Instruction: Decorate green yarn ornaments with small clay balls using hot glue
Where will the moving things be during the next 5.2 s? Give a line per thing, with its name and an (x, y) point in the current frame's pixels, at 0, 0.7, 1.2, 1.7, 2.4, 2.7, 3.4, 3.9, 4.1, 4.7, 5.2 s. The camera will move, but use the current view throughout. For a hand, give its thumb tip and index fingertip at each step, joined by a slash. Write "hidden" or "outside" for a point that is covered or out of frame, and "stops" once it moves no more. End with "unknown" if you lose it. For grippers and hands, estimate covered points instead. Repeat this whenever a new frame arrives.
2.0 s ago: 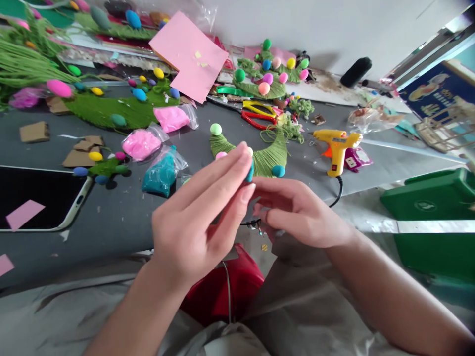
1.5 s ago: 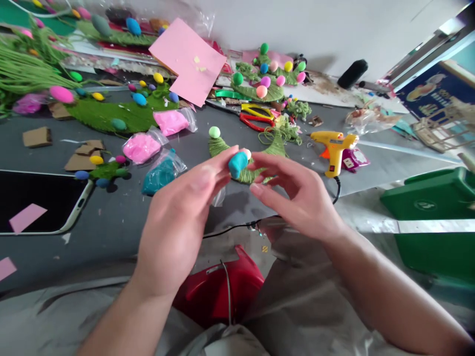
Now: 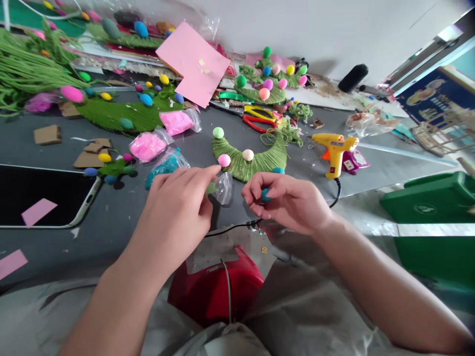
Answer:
teal clay lump: (266, 196) (271, 194) (279, 184) (281, 181) (287, 182) (296, 179) (289, 182) (283, 185) (278, 190) stops
plastic bag of light green clay: (220, 188) (228, 189) (232, 178) (234, 176) (239, 179) (238, 174) (244, 181) (240, 180) (244, 183) (242, 185) (235, 180)
left hand: (208, 196)/(226, 171) (224, 195)/(240, 174) (236, 182)/(226, 154) (234, 175)/(222, 155) (240, 180)/(230, 159) (238, 177)/(227, 159) (234, 174)/(235, 162) (231, 173)/(226, 162) (239, 178)/(230, 168) (240, 181)/(238, 174) (251, 187)/(242, 166)
right hand: (268, 198)/(262, 200) (247, 191)/(244, 192) (255, 184)/(256, 194) (260, 181)/(261, 188) (259, 179)/(266, 188) (260, 180)/(265, 181) (257, 179)/(264, 191) (246, 189)/(242, 178) (240, 194)/(242, 186) (242, 190)/(254, 193) (247, 184)/(252, 187)

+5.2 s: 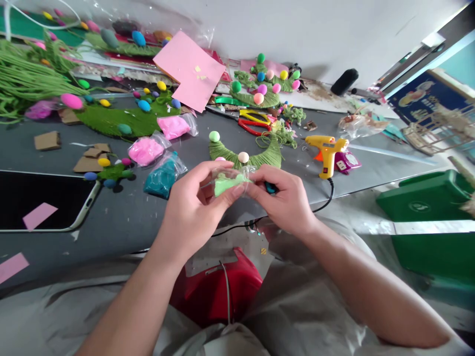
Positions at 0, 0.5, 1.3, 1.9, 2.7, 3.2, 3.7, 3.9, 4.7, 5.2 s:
teal clay lump: (271, 188) (282, 185) (249, 180) (244, 170) (244, 165) (249, 178) (258, 175) (267, 174) (257, 176) (255, 176)
plastic bag of light green clay: (230, 182) (193, 180) hidden hidden hidden hidden hidden hidden (203, 181) (203, 181)
small piece of light green clay: hidden (266, 168) (226, 169) (233, 166) (229, 170) (249, 172) hidden hidden hidden hidden
left hand: (245, 187)/(237, 168) (202, 181)/(202, 174) (230, 172)/(225, 164) (251, 180)/(233, 166) (247, 179)/(239, 168) (275, 194)/(249, 155) (255, 175)/(248, 161) (291, 194)/(285, 156) (276, 178)/(271, 185) (260, 176)/(246, 175)
right hand: (242, 185)/(246, 188) (274, 155)/(277, 186) (248, 192)/(243, 171) (240, 183)/(235, 164) (248, 160)/(240, 156) (247, 185)/(237, 160) (274, 167)/(270, 159) (260, 183)/(253, 154) (264, 179)/(263, 170) (268, 170)/(267, 160)

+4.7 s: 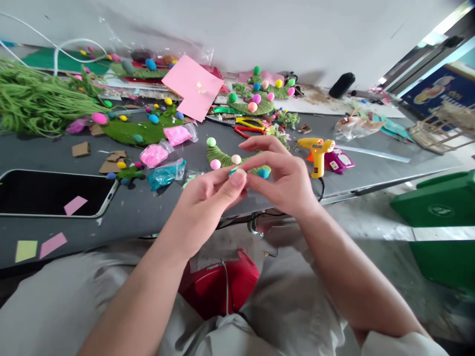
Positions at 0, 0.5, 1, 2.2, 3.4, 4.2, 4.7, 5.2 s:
left hand: (245, 173)/(249, 180) (237, 172)/(229, 173) (247, 186)/(244, 177) (253, 188)/(238, 157) (250, 186)/(226, 151) (241, 180)/(226, 155) (242, 175)/(227, 157) (240, 170)/(227, 160)
right hand: (242, 175)/(240, 168) (246, 168)/(245, 160) (237, 178)/(229, 172) (237, 180)/(230, 156) (221, 182)/(222, 172) (239, 154)/(241, 157) (247, 148)/(246, 150) (231, 188)/(225, 181)

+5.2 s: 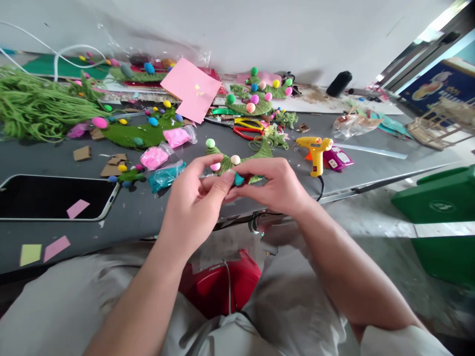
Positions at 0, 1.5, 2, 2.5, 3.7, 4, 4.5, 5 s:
teal clay lump: (238, 179) (233, 182) (233, 179) (241, 174) (231, 172) (231, 170) (244, 171) (242, 180)
left hand: (239, 170)/(226, 161) (232, 172)/(223, 159) (242, 177)/(230, 158) (211, 148)/(233, 159) (187, 139)/(231, 152) (244, 179)/(236, 161) (240, 174)/(239, 166) (248, 188)/(247, 174)
right hand: (230, 188)/(225, 181) (238, 177)/(233, 172) (232, 182)/(225, 174) (241, 176)/(238, 154) (226, 169)/(226, 160) (228, 169)/(231, 161) (251, 163)/(253, 156) (244, 189)/(236, 178)

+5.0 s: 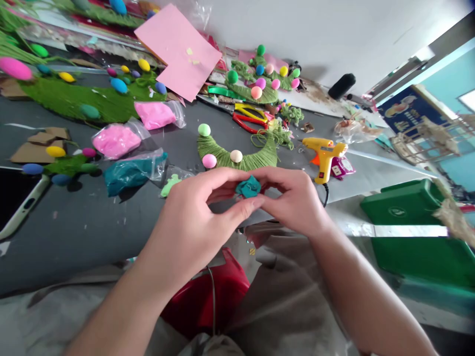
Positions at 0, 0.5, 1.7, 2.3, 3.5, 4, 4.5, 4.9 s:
teal clay lump: (249, 187) (256, 185) (253, 183) (253, 181) (243, 161) (255, 167) (281, 163) (267, 175)
left hand: (261, 202)/(259, 180) (251, 181)/(248, 180) (246, 163)/(247, 174) (244, 171)/(246, 173) (230, 161)/(235, 171) (255, 189)/(261, 168) (209, 133)/(257, 155) (210, 131)/(282, 159)
right hand: (248, 197)/(239, 182) (249, 220)/(242, 193) (256, 212)/(241, 182) (251, 186)/(247, 175) (254, 199)/(264, 131) (260, 196)/(268, 131) (281, 162)/(274, 154) (257, 174)/(254, 169)

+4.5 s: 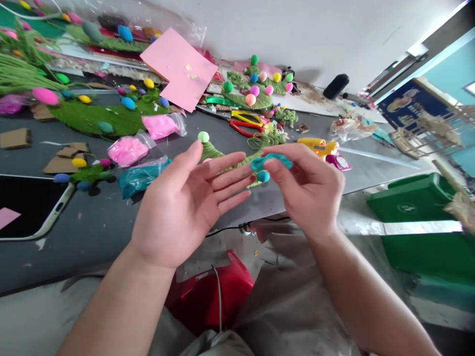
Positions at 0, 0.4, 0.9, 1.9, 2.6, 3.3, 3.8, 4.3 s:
teal clay lump: (267, 162) (256, 174) (266, 164) (256, 178) (259, 168) (253, 176) (249, 168) (241, 179)
left hand: (205, 141)/(246, 157) (204, 140)/(268, 159) (187, 136)/(257, 151) (230, 158)/(247, 160) (218, 151)/(244, 164) (249, 168)/(257, 168) (240, 164)/(236, 170) (255, 178)/(256, 179)
right hand: (267, 161)/(262, 156) (249, 174)/(247, 169) (265, 159)/(257, 155) (252, 168)/(255, 163) (261, 173)/(256, 148) (245, 184)/(239, 170) (268, 163)/(265, 156) (255, 169)/(251, 165)

